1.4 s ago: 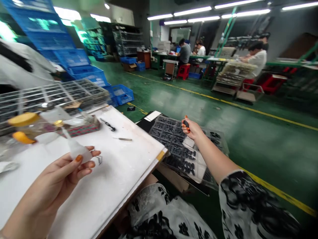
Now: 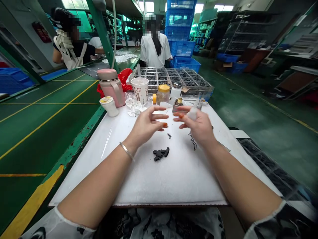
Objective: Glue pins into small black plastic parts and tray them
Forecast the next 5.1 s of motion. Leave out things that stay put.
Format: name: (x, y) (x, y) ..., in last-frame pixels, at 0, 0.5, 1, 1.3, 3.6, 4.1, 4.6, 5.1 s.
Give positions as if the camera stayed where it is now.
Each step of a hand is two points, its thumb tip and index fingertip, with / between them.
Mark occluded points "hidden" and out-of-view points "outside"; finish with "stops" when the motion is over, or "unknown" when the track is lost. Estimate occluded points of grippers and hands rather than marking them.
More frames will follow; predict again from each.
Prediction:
small white glue bottle: (193, 114) (205, 109) (202, 144) (203, 147) hidden (196, 122) (203, 120) (204, 132)
small black plastic part: hidden hidden hidden hidden hidden (170, 127) (173, 127) (177, 130)
left hand: (169, 127)/(168, 115) (165, 132)/(169, 134) (168, 124)/(167, 123) (168, 123)/(166, 122) unknown
right hand: (178, 114)/(177, 110) (191, 108)/(193, 110) (202, 149)/(194, 148) (204, 150)/(199, 152) unknown

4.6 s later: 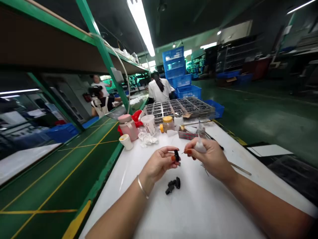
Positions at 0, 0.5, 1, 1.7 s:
small white glue bottle: (200, 147) (201, 158) (196, 164) (194, 160)
left hand: (180, 159)/(180, 151) (180, 161)/(181, 152) (182, 162)/(183, 154) (182, 161)/(182, 157)
right hand: (188, 149)/(189, 152) (186, 159)/(187, 161) (189, 159)/(185, 163) (186, 159)/(185, 164)

